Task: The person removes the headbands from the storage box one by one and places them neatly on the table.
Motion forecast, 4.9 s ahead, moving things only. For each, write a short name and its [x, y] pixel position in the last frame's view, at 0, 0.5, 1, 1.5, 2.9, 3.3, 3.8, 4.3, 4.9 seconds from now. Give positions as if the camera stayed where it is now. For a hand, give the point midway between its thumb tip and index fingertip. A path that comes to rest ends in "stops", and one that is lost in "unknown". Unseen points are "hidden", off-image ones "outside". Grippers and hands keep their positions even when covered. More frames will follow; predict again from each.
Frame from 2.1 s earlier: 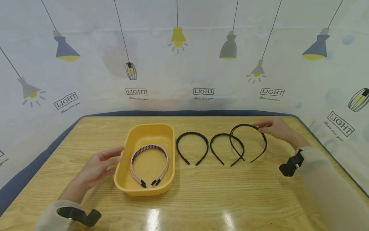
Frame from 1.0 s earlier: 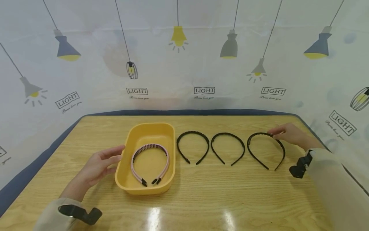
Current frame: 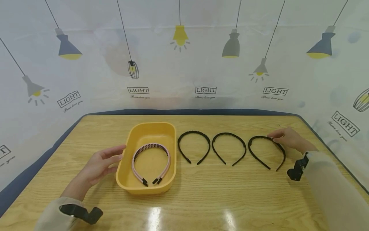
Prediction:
right hand: [266, 137] [266, 133] [256, 126] [238, 124] [186, 128] [177, 130] [168, 133] [161, 134] [155, 135]

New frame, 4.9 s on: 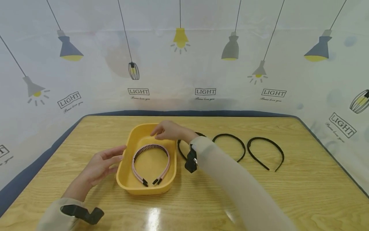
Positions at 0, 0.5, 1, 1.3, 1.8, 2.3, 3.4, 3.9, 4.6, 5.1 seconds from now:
pink headband with black tips: [152, 164] [152, 164] [152, 164] [152, 164] [152, 164] [152, 164] [151, 163] [151, 162] [151, 157] [151, 150]

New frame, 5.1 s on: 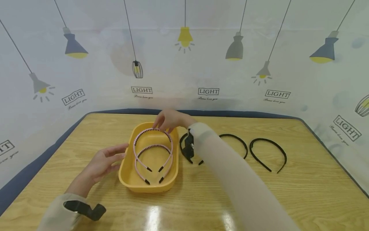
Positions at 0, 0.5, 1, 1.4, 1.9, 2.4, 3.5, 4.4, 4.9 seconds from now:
pink headband with black tips: [153, 149] [160, 144] [174, 143] [183, 145] [194, 148] [201, 155] [199, 174] [199, 187] [197, 188]
right hand: [158, 129] [164, 123] [178, 122] [187, 124] [198, 127] [205, 133] [204, 153] [203, 163] [203, 165]

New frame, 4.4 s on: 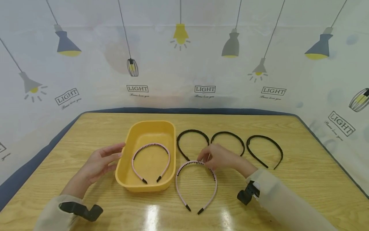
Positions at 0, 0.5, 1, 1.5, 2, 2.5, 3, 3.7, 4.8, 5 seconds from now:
right hand: [201, 161] [200, 164] [198, 160] [185, 148] [168, 140] [153, 137] [142, 133] [145, 130] [150, 140] [151, 142]

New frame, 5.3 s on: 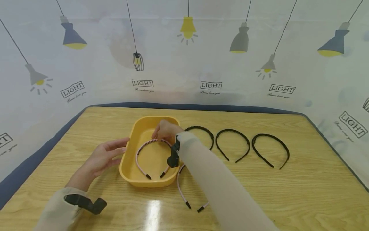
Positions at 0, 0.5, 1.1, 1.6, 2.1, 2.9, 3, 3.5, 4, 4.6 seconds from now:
pink headband with black tips: [155, 158] [155, 158] [152, 156] [153, 151] [158, 145] [179, 142] [181, 142] [197, 148] [213, 155] [226, 166]
right hand: [157, 139] [157, 140] [156, 136] [156, 130] [161, 124] [178, 119] [181, 120] [196, 125] [211, 132] [222, 143]

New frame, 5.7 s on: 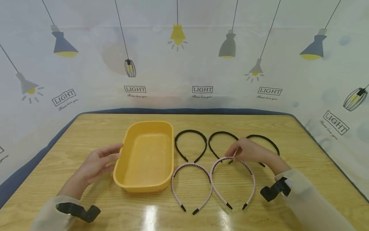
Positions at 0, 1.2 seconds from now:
pink headband with black tips: [233, 182] [235, 191]
right hand: [228, 156] [230, 166]

